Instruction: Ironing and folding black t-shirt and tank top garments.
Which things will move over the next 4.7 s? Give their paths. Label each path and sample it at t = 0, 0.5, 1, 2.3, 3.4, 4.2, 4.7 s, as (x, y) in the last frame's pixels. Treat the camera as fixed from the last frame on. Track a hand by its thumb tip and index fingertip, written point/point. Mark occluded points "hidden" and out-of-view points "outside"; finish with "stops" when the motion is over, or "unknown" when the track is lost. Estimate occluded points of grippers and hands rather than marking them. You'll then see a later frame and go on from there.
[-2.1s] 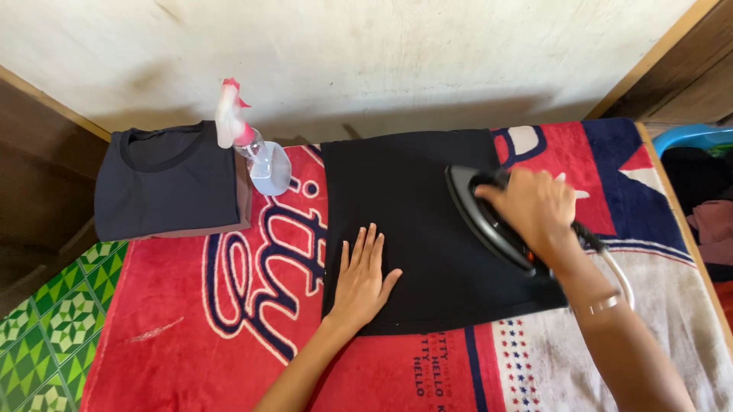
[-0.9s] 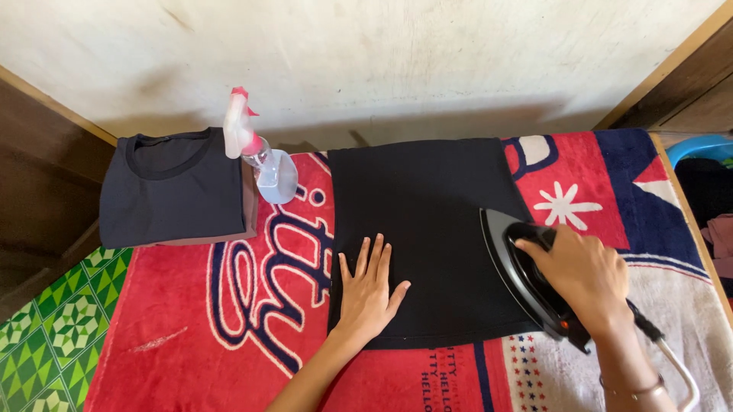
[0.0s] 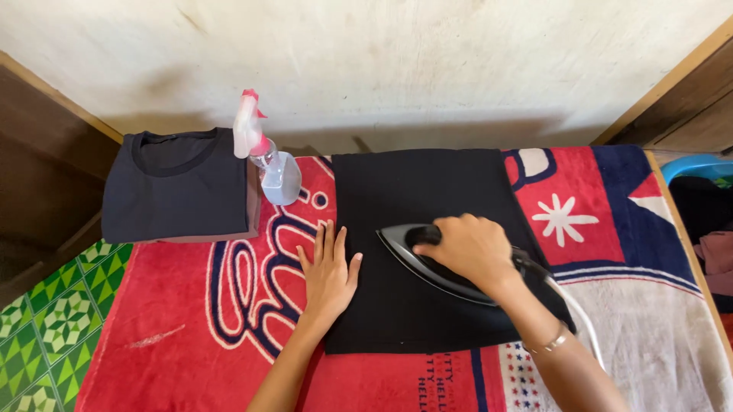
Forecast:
black clothes iron: (447, 262) (385, 212) (494, 257) (660, 178) (666, 185) stops
black tank top: (435, 252) (435, 252) (435, 252) (435, 252) (440, 198) (435, 284) (430, 292)
left hand: (359, 255)/(340, 229) (355, 253)/(334, 228) (350, 255)/(327, 227) (353, 257)/(327, 231) (330, 186)/(343, 174) (332, 401)/(342, 378) (317, 281)/(307, 279)
right hand: (415, 248)/(441, 238) (362, 194)/(387, 183) (471, 234)/(508, 232) (651, 214)/(665, 208) (556, 164)/(530, 154) unknown

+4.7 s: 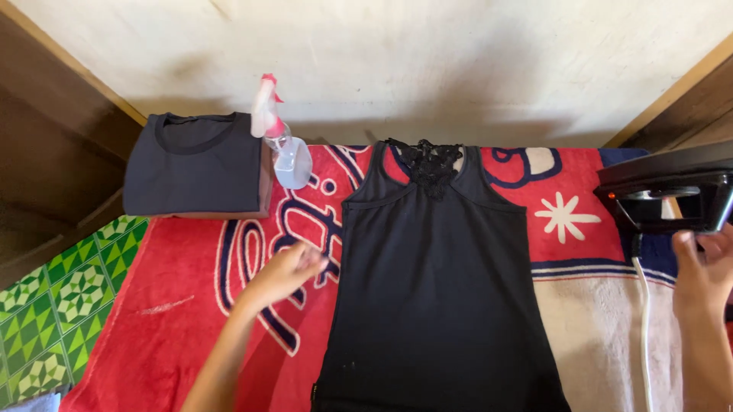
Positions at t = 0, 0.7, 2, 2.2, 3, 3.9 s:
black clothes iron: (669, 192) (503, 305) (499, 244) (495, 285) (441, 275) (398, 274)
left hand: (325, 265)/(316, 264) (352, 217)/(345, 205) (348, 207)/(342, 201) stops
right hand: (676, 235)/(703, 225) (483, 295)/(514, 282) (478, 215)/(511, 216) (473, 269)/(502, 262) (416, 267)/(441, 250) (374, 272)/(394, 256)

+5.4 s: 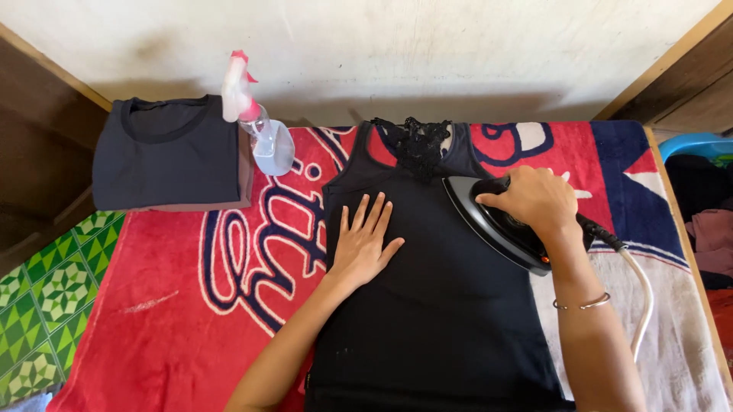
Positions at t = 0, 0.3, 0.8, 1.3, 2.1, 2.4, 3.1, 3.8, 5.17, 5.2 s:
black clothes iron: (506, 222) (512, 225) (516, 238) (520, 287) (673, 152) (673, 173) stops
black tank top: (428, 275) (428, 275) (428, 275) (428, 275) (428, 275) (426, 270) (464, 274) (466, 267) (450, 249) (450, 250)
left hand: (401, 242)/(386, 204) (382, 231)/(362, 198) (349, 214)/(320, 203) (342, 208)/(328, 216) (336, 208)/(327, 216) (344, 211)/(343, 207) (454, 295)/(452, 259) (422, 242)/(434, 237) (378, 305)/(374, 287) (377, 310)/(375, 295)
right hand: (479, 201)/(510, 193) (481, 203)/(514, 195) (479, 224)/(505, 212) (493, 282)/(512, 267) (669, 187)/(692, 185) (660, 222)/(663, 216) (455, 229)/(452, 232) (562, 208)/(507, 203) (525, 261)/(508, 239) (529, 264)/(515, 242)

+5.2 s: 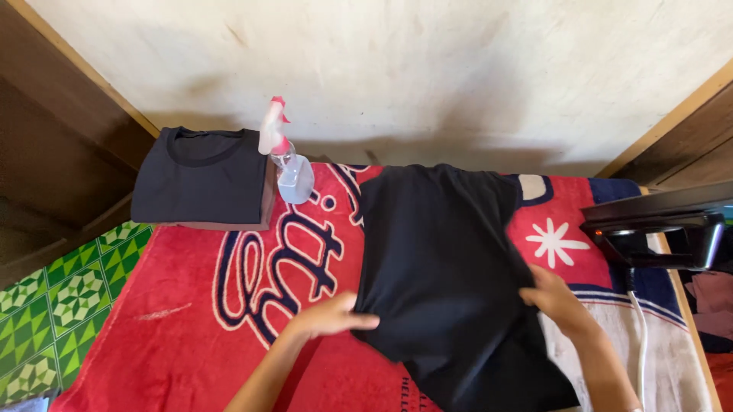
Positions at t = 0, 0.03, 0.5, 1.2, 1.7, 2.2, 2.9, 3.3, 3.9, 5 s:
black clothes iron: (657, 225) (657, 225) (657, 225) (657, 225) (628, 190) (623, 196) (511, 286) (497, 238) (498, 189) (475, 176)
black tank top: (449, 280) (449, 281) (456, 287) (452, 197) (428, 245) stops
left hand: (374, 325)/(372, 309) (372, 330)/(372, 316) (375, 298)/(376, 295) (338, 179)/(332, 174) (333, 323)/(319, 274) (326, 280)/(315, 260) (434, 304)/(427, 263) (435, 303)/(428, 262) (433, 305)/(426, 264) (435, 308)/(429, 268)
right hand: (518, 298)/(504, 275) (522, 301)/(511, 279) (551, 348)/(541, 345) (582, 223)/(580, 224) (632, 272)/(681, 275) (661, 214)/(657, 203) (531, 276)/(513, 267) (517, 219)/(504, 224) (515, 147)/(503, 157) (488, 138)/(477, 150)

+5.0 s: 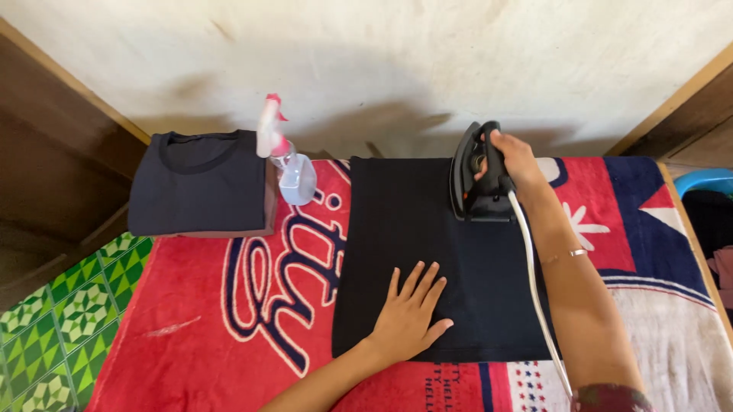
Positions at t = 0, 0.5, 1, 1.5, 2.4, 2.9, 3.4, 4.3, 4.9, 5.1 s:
black clothes iron: (482, 174) (488, 311) (461, 214) (450, 226) (426, 265) (389, 343) (520, 323) (379, 313) (370, 185) (383, 257)
left hand: (450, 324)/(440, 280) (406, 276)/(395, 250) (379, 245)/(363, 222) (377, 246)/(362, 223) (349, 289)/(343, 250) (323, 269)/(316, 258) (374, 257)/(359, 227) (329, 236)/(331, 224) stops
right hand: (495, 131)/(483, 146) (505, 285)/(481, 282) (475, 180)/(460, 186) (465, 196)/(447, 201) (430, 231)/(413, 242) (383, 339)/(373, 355) (538, 319)/(523, 323) (385, 291)/(371, 290) (367, 142)/(359, 154) (381, 217)/(373, 232)

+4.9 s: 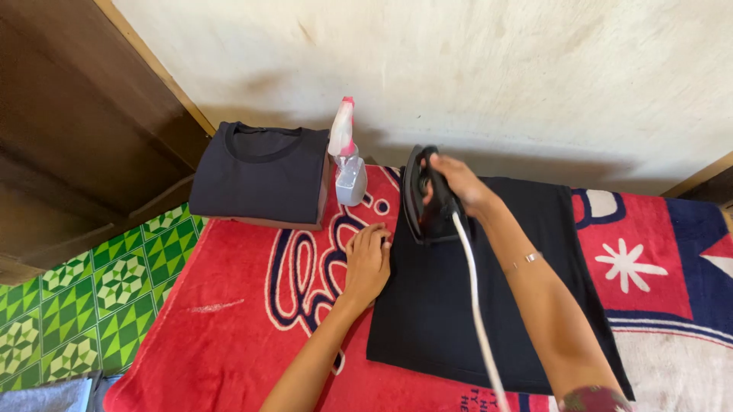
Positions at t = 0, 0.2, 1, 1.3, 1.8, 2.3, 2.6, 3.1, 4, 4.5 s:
black clothes iron: (431, 197) (444, 269) (484, 189) (496, 268) (557, 312) (549, 216) (547, 338) (589, 294) (554, 230) (461, 318)
left hand: (386, 243)/(386, 232) (384, 242)/(385, 232) (411, 261)/(409, 236) (410, 262)/(408, 236) (409, 263)/(407, 237) (411, 264)/(408, 239) (408, 263)/(406, 237) (409, 263)/(408, 239) (411, 261)/(409, 236) (383, 245)/(379, 224)
right hand: (433, 155)/(421, 166) (444, 230)/(431, 243) (489, 148)/(475, 159) (502, 239)/(484, 251) (573, 289)/(569, 304) (566, 173)/(547, 186) (563, 313)/(544, 326) (610, 256)/(580, 263) (576, 186)/(546, 195) (451, 286)/(433, 299)

